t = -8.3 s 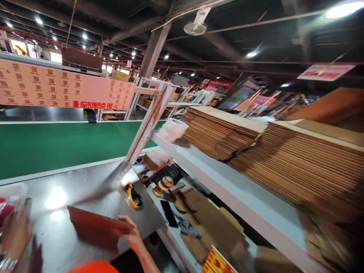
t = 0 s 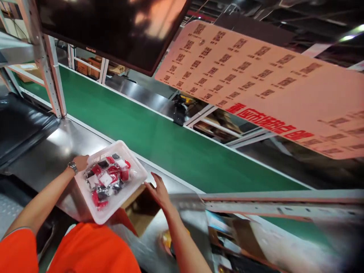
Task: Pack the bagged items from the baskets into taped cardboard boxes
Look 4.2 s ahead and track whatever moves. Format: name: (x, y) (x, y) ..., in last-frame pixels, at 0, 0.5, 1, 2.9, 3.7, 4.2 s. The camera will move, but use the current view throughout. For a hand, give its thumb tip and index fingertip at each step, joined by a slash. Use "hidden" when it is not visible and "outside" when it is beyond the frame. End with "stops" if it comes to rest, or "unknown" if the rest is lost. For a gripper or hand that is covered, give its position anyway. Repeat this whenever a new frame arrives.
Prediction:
white plastic basket: (111, 180) (122, 185) stops
small cardboard box: (138, 210) (138, 210) (138, 210) (138, 210) (153, 222) (157, 222)
bunch of bagged red and black items: (115, 173) hidden hidden (152, 224) hidden hidden
bunch of bagged red and black items: hidden hidden hidden (111, 175) (164, 224) (156, 218)
left hand: (87, 164)/(88, 161) (99, 165)/(100, 162) (98, 164)/(102, 156) (103, 183)/(108, 178) (155, 229)/(162, 224) (155, 228)/(155, 216)

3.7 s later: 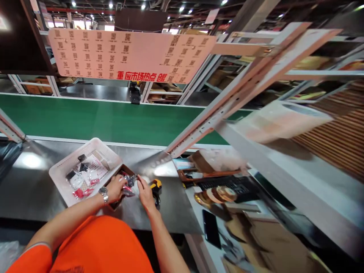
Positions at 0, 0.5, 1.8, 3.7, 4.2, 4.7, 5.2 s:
bunch of bagged red and black items: (81, 179) (81, 179) (83, 173) (79, 173) (66, 167) (104, 178) (125, 187)
left hand: (122, 192)/(127, 185) (127, 192)/(127, 184) (85, 200)/(87, 187) unknown
right hand: (139, 182)/(136, 176) (130, 185)/(138, 180) (97, 183)/(85, 164) (106, 172)/(105, 167) (94, 183)/(92, 178) (120, 189)/(119, 179) (130, 196)/(131, 180)

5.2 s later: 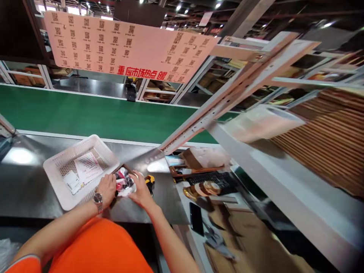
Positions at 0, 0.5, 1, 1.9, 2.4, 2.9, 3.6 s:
white plastic basket: (81, 171) (81, 171) (81, 171) (81, 171) (81, 171) (77, 166) (72, 159)
small cardboard box: (121, 187) (121, 187) (114, 187) (112, 184) (114, 184) (110, 188) (113, 182)
bunch of bagged red and black items: (123, 183) (120, 184) (119, 189) (104, 181) (104, 181) (104, 181) hidden
printed paper card: (88, 166) (88, 166) (88, 166) (89, 158) (101, 168) (119, 182) (110, 180)
left hand: (111, 184)/(115, 177) (112, 198)/(112, 199) unknown
right hand: (127, 191)/(128, 176) (122, 192)/(120, 185) (123, 188)/(119, 178) (120, 174)/(120, 168) unknown

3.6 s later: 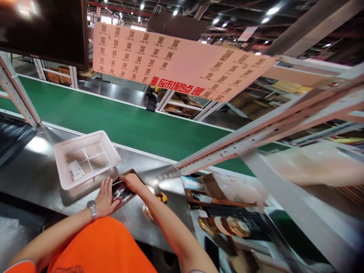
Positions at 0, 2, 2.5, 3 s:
printed paper card: (121, 187) (129, 193) (125, 194) (125, 194)
left hand: (115, 201)/(114, 181) (122, 194)/(124, 195) (125, 193)/(128, 186) (119, 205)/(116, 187)
right hand: (125, 181)/(123, 184) (137, 195)/(137, 186) (128, 197)/(132, 189) unknown

